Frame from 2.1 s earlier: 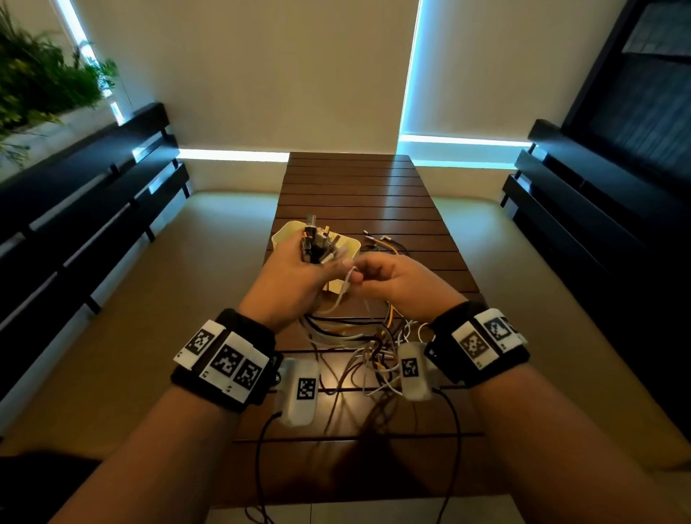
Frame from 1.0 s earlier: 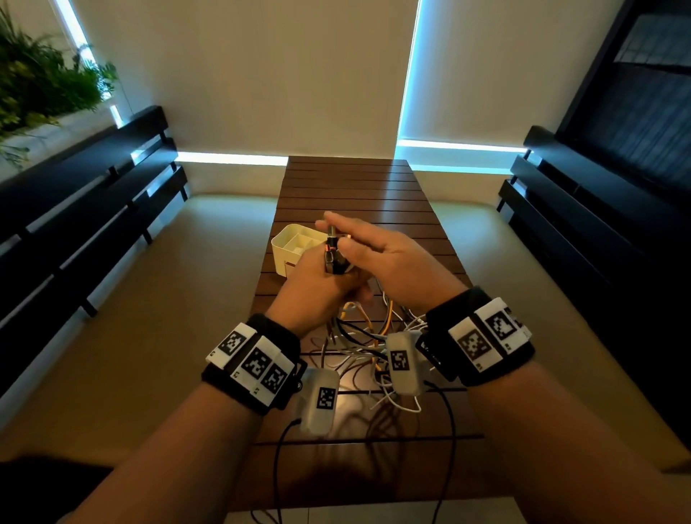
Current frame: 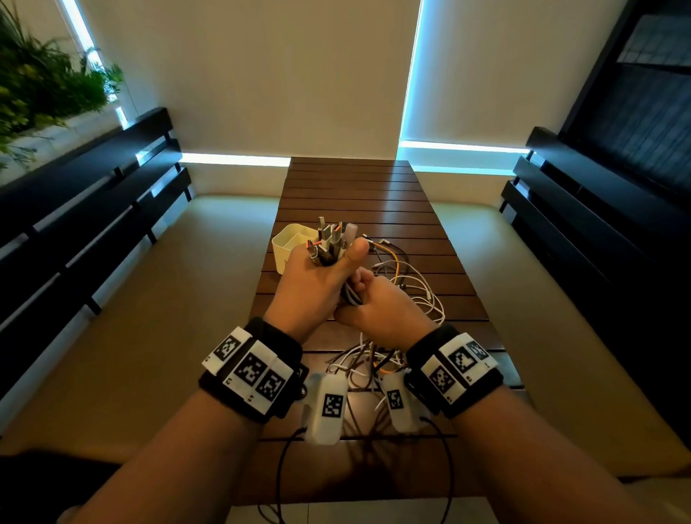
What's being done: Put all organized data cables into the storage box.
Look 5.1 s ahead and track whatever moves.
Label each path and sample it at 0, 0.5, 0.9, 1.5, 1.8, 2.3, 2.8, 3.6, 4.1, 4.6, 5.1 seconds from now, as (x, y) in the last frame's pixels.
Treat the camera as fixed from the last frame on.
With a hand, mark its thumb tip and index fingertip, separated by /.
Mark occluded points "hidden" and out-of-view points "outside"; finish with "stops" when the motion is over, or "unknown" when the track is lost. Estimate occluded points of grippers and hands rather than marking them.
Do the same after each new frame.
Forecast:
bundle of white, black and orange data cables: (351, 295) (357, 290) (352, 292) (347, 300) (343, 310) (341, 318) (324, 316) (351, 275) (364, 284) (372, 278) (356, 234)
left hand: (366, 235)/(363, 265) (369, 245)/(361, 241) (352, 225)/(346, 245) (318, 214)/(311, 245) (338, 228)/(325, 247) (364, 273)/(366, 259) (354, 266)/(351, 262) (332, 199)/(323, 206) (360, 240)/(363, 263) (389, 279)/(395, 267) (364, 229)/(363, 230)
right hand: (332, 311)/(328, 298) (337, 299)/(342, 307) (334, 306)/(345, 316) (357, 314)/(366, 323) (368, 313)/(357, 275) (333, 254)/(316, 230) (315, 243)/(307, 208) (356, 299)/(365, 305) (373, 260)/(375, 270) (369, 257)/(379, 245) (366, 286)/(369, 273)

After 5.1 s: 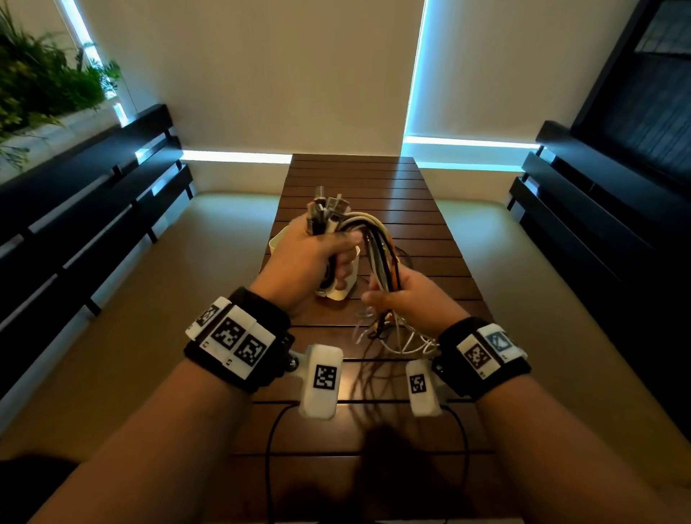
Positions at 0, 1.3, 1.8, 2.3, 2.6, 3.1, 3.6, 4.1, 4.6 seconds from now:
bundle of white, black and orange data cables: (351, 243) (322, 239) (344, 274) (346, 276) (333, 254) (338, 250) (336, 254) (347, 255) (334, 252)
left hand: (359, 238)/(356, 241) (321, 228)/(312, 245) (360, 267)/(368, 256) (363, 265)/(381, 263) (346, 236)/(355, 234) (351, 242)/(356, 221) (347, 246)/(340, 227) (364, 248)/(365, 236) (347, 222)/(349, 226)
right hand: (363, 298)/(365, 284) (367, 254)/(354, 288) (376, 250)/(350, 278) (359, 258)/(353, 317) (338, 323)/(350, 329) (381, 355)/(379, 281) (389, 325)/(373, 252) (348, 332)/(329, 283) (378, 330)/(377, 309)

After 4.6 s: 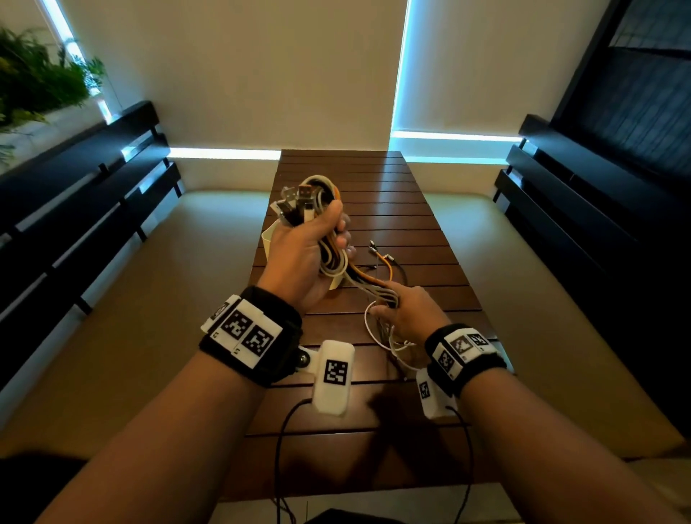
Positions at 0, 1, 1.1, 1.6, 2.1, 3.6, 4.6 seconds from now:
bundle of white, black and orange data cables: (326, 236) (324, 254) (327, 260) (327, 282) (351, 282) (349, 272) (312, 246)
left hand: (339, 204)/(340, 208) (345, 236)/(339, 245) (346, 243)/(340, 247) (339, 263)/(338, 261) (361, 272)/(364, 259) (363, 282)/(368, 271) (326, 236)/(329, 224)
right hand: (370, 311)/(368, 292) (352, 269)/(368, 246) (355, 282)/(375, 239) (377, 271)/(383, 219) (372, 236)/(383, 213) (399, 202)/(357, 202) (347, 269)/(345, 265)

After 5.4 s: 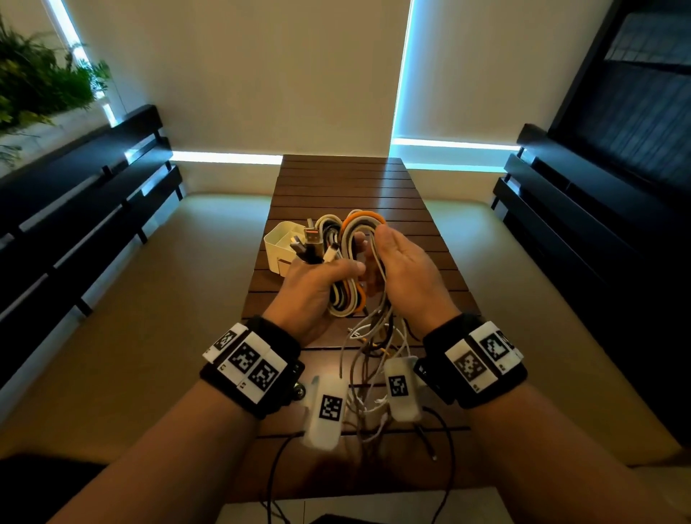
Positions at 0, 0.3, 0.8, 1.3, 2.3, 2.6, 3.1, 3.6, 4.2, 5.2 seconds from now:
bundle of white, black and orange data cables: (345, 263) (348, 262) (348, 258) (327, 219) (322, 243) (331, 237) (328, 261) (346, 272) (360, 273) (337, 273)
left hand: (363, 263)/(367, 243) (370, 266)/(378, 243) (369, 260)/(377, 248) (351, 215)/(347, 217) (343, 243)/(340, 245) (357, 236)/(351, 246) (349, 251)/(343, 259) (356, 266)/(370, 261) (376, 281)/(376, 279) (353, 274)/(357, 265)
right hand: (380, 221)/(350, 238) (369, 226)/(345, 248) (364, 228)/(380, 196) (357, 289)/(354, 284) (363, 260)/(355, 278) (372, 242)/(352, 254) (367, 269)/(387, 234) (371, 258)/(391, 216) (401, 218)/(364, 202) (369, 250)/(384, 235)

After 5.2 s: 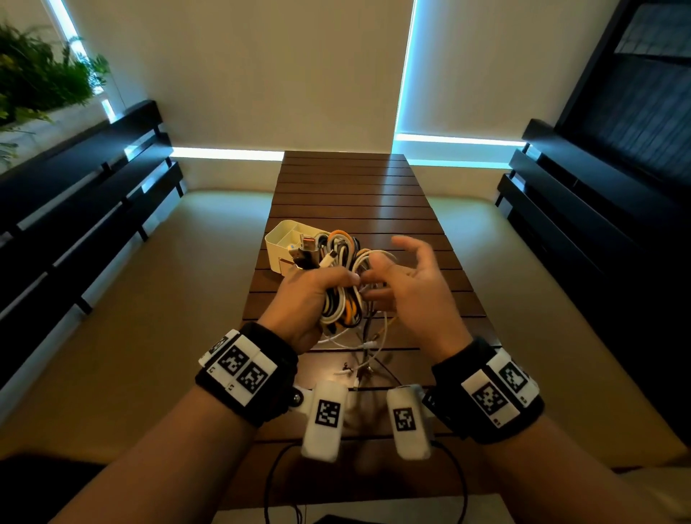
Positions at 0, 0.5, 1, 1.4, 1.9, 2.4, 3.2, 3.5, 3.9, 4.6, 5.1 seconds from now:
bundle of white, black and orange data cables: (340, 278) (344, 281) (349, 285) (361, 281) (341, 259) (318, 243) (324, 259) (335, 264) (326, 263) (329, 266) (349, 266)
left hand: (357, 279)/(361, 269) (360, 282)/(363, 275) (376, 284)/(374, 267) (386, 289)/(391, 270) (368, 261)/(370, 256) (344, 244)/(337, 233) (346, 264)/(348, 251) (364, 279)/(372, 250) (349, 271)/(352, 255) (346, 267)/(350, 262) (366, 271)/(370, 252)
right hand: (374, 254)/(389, 237) (362, 288)/(372, 235) (354, 302)/(360, 242) (391, 291)/(376, 207) (366, 266)/(365, 261) (372, 292)/(392, 279) (407, 217)/(411, 183) (357, 268)/(352, 194) (346, 289)/(344, 260) (407, 225)/(360, 259) (393, 222)/(358, 245)

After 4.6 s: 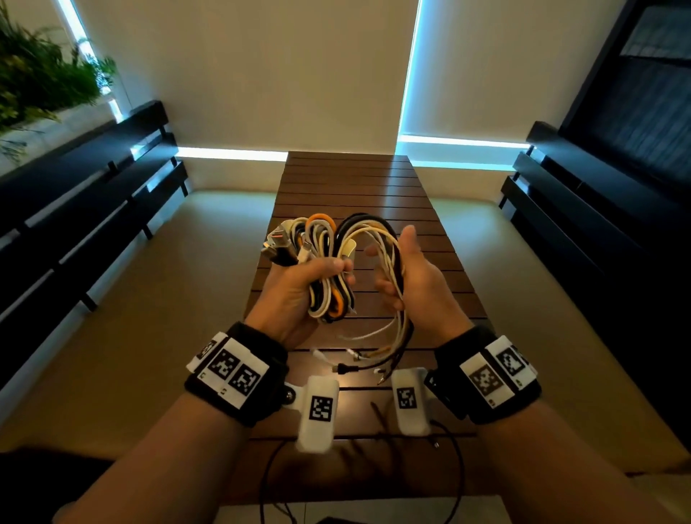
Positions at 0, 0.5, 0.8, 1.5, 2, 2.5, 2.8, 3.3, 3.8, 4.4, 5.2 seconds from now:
bundle of white, black and orange data cables: (328, 265) (348, 265) (350, 262) (348, 262) (336, 256) (324, 264) (321, 262) (340, 264) (320, 260) (329, 281) (341, 284)
left hand: (345, 265)/(349, 261) (365, 270)/(370, 251) (365, 265)/(367, 257) (369, 263)/(377, 249) (351, 251)/(357, 234) (348, 266)/(364, 243) (351, 266)/(353, 249) (361, 271)/(363, 267) (345, 264)/(343, 252) (344, 278)/(346, 277) (361, 279)/(363, 283)
right hand: (406, 224)/(358, 258) (391, 222)/(357, 244) (380, 224)/(353, 246) (361, 226)/(357, 211) (361, 248)/(357, 231) (346, 280)/(349, 212) (342, 280)/(341, 210) (321, 333)/(382, 223) (337, 323)/(337, 322) (376, 287)/(386, 258) (388, 274)/(397, 241)

